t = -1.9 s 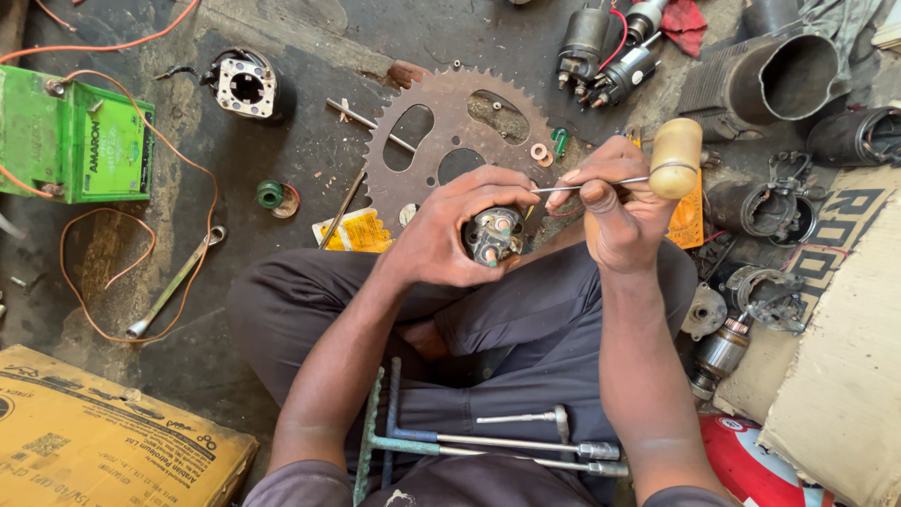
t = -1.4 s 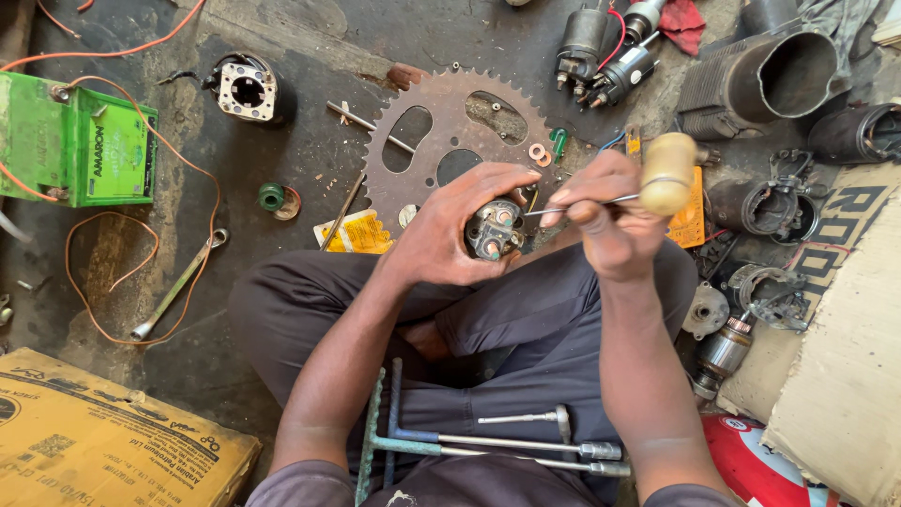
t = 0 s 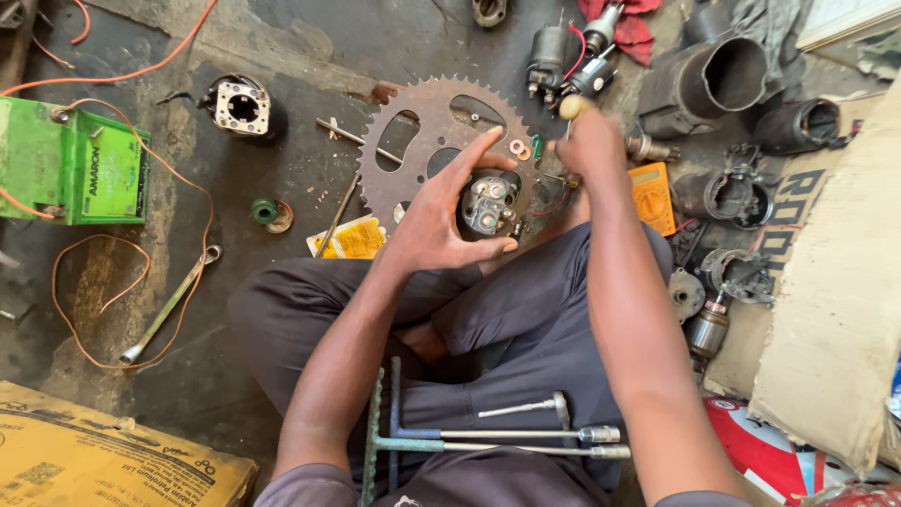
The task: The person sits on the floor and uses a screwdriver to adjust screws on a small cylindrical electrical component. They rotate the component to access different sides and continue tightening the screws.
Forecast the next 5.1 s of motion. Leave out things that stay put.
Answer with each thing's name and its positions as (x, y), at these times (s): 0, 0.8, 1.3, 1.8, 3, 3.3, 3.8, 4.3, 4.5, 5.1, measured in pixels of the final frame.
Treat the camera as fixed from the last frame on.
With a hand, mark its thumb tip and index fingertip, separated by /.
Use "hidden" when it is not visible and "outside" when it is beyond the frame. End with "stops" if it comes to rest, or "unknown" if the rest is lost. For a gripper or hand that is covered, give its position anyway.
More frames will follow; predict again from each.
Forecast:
cylindrical starter solenoid with copper terminals: (489, 204) (489, 209) (488, 201) (488, 201) (488, 201) (488, 201) (488, 201) (485, 207) (505, 182) (480, 111)
screwdriver with pale yellow handle: (572, 113) (563, 140) (555, 163) stops
file wrapped in reddish-brown sandpaper: (386, 93) (386, 93) (386, 93) (386, 93) (365, 67) (321, 17) (310, 202) (354, 222) (361, 226) (361, 220)
left hand: (511, 248)/(495, 125) (464, 230)/(425, 103) (218, 222)/(225, 118) (312, 94)/(313, 81) (347, 57)/(338, 53) (295, 17)/(288, 20) (267, 199)/(264, 189) (317, 212)/(316, 204) (330, 214)/(327, 208) (326, 209)/(326, 203)
right hand: (551, 146)/(570, 142) (511, 164)/(523, 142) (702, 118)/(682, 114) (715, 99)/(698, 99) (516, 128)/(544, 153) (571, 102)/(552, 125) (590, 100)/(580, 120) (459, 234)/(480, 171) (477, 216)/(506, 148) (484, 152)/(477, 87)

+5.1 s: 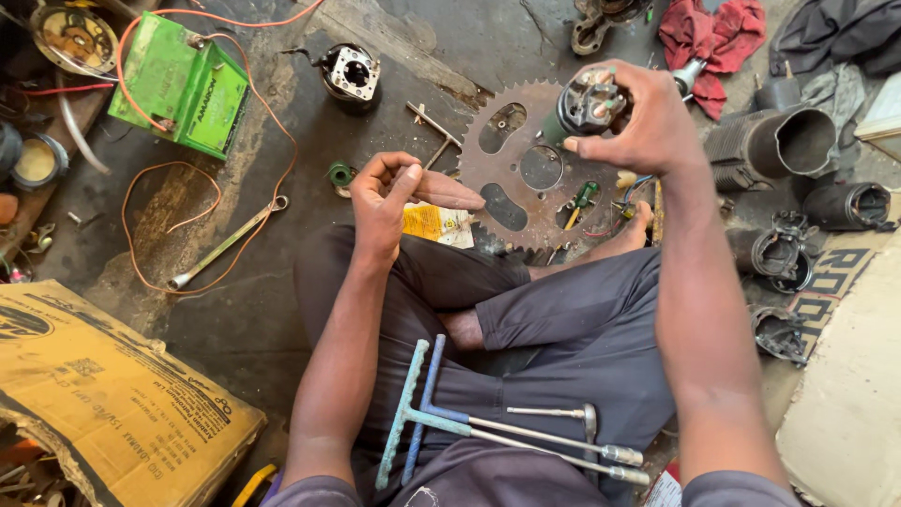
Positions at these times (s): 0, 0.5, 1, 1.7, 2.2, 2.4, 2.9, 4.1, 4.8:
file wrapped in reddish-brown sandpaper: (439, 189) (450, 183) (571, 184) (422, 118) (468, 144) (531, 189) (564, 206) (550, 203) (554, 199)
small copper washer: hidden hidden hidden hidden hidden hidden (586, 251) (544, 213) hidden
left hand: (413, 169)/(413, 165) (418, 172)/(416, 166) (535, 184)/(525, 175) (374, 144)/(365, 141) (423, 158)/(412, 152) (482, 198)/(477, 188) (534, 222)/(527, 208) (533, 234)/(525, 219) (532, 237)/(528, 221)
right hand: (575, 146)/(583, 90) (573, 158)/(568, 88) (649, 176)/(651, 175) (564, 269)/(584, 209) (530, 281)/(512, 215) (520, 287)/(512, 253) (591, 257)/(600, 239) (577, 213)/(587, 214) (518, 266)/(541, 212)

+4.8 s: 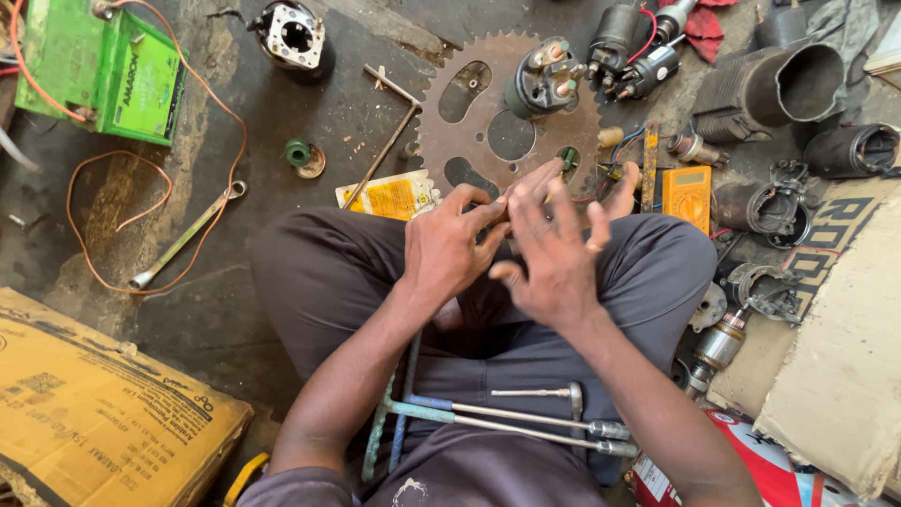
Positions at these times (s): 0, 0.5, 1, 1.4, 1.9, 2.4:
right hand: (493, 262)/(517, 196) (492, 273)/(517, 201) (490, 273)/(522, 192) (497, 272)/(524, 192) (542, 218)/(547, 197) (506, 248)/(527, 207)

